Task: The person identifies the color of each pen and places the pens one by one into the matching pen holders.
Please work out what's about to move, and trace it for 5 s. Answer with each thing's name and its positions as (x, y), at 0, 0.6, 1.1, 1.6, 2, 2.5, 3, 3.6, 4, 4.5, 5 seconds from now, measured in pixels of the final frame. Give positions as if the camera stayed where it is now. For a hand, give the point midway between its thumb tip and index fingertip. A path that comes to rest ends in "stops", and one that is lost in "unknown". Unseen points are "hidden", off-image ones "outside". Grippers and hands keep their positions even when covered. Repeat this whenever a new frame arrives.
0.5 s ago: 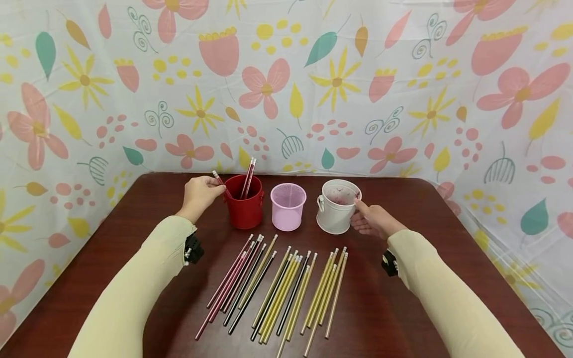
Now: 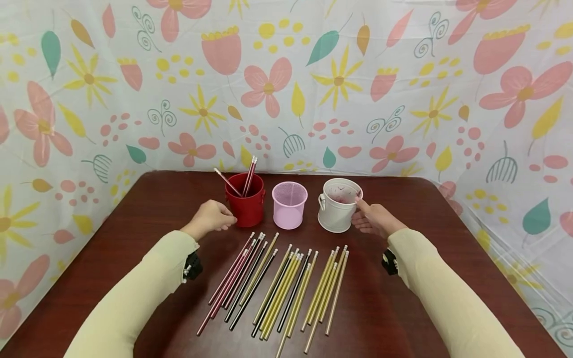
red pencil: (232, 267) (232, 267) (231, 268) (230, 262) (224, 236) (207, 219) (213, 175) (225, 167) (234, 175) (243, 179) (257, 181)
left hand: (243, 222) (244, 260) (246, 263) (246, 257) (240, 233) (225, 214) (230, 176) (242, 166) (249, 176) (256, 184) (255, 184)

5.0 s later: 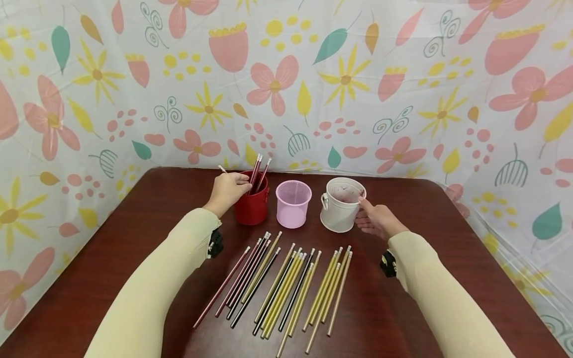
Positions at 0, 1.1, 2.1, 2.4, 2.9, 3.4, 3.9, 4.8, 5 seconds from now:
red pencil: (221, 287) (221, 287) (220, 280) (218, 269) (211, 252) (217, 215) (216, 176) (225, 162) (227, 161)
left hand: (259, 182) (246, 222) (241, 265) (240, 252) (234, 236) (228, 205) (222, 170) (230, 156) (234, 158)

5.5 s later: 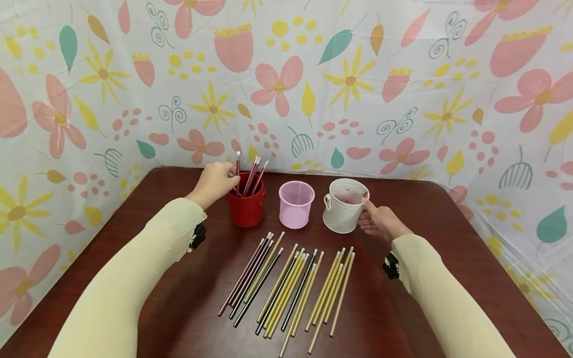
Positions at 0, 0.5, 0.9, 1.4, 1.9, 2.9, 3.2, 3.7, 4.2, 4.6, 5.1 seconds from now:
red pencil: (238, 176) (249, 181) (252, 182) (256, 183) (263, 181) stops
red pencil: (241, 277) (241, 277) (241, 277) (241, 277) (241, 277) (241, 277) (241, 277) (237, 272) (236, 249) (233, 227) (235, 180)
left hand: (247, 176) (254, 187) (256, 191) (260, 192) (259, 191) (256, 255) (257, 261) (258, 260) (253, 236) (248, 215) (242, 173)

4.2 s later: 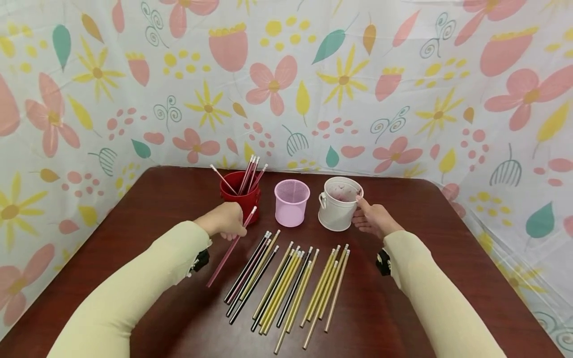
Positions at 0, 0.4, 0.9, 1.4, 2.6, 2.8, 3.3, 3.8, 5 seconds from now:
red pencil: (232, 247) (228, 225) (230, 178) (239, 153) (250, 177) (251, 176) (251, 175) hidden hidden
left hand: (248, 233) (243, 213) (237, 171) (246, 147) (258, 190) (259, 190) (244, 185) (264, 220) (264, 257)

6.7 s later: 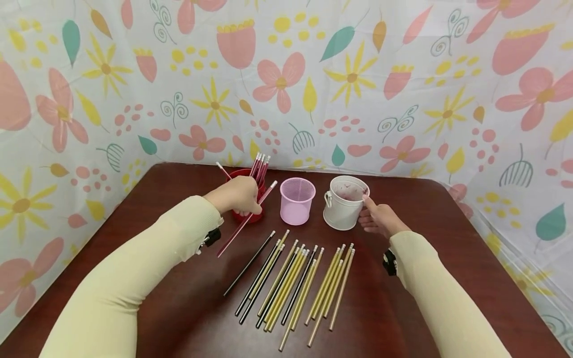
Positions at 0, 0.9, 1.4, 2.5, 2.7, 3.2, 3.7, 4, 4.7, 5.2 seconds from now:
red pencil: (248, 219) (246, 159) (244, 169) (248, 179) (251, 175) stops
black pencil: (249, 264) (249, 264) (249, 264) (249, 264) (249, 264) (249, 264) (249, 264) (249, 264) (247, 261) (260, 230)
left hand: (263, 211) (254, 156) (253, 172) (257, 187) (256, 188) (255, 175) (281, 217) (270, 239) (266, 254) (270, 220)

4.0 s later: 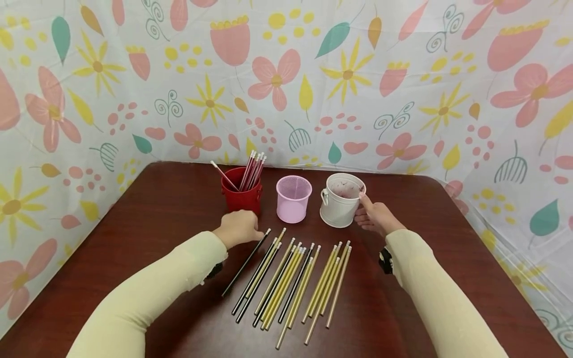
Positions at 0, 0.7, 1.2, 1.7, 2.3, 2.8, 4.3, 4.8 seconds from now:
black pencil: (246, 263) (244, 260) (255, 229) (253, 188) (273, 148) (286, 174) (298, 198) (298, 198)
left hand: (266, 238) (262, 253) (266, 219) (263, 184) (281, 147) (295, 169) (297, 207) (273, 255)

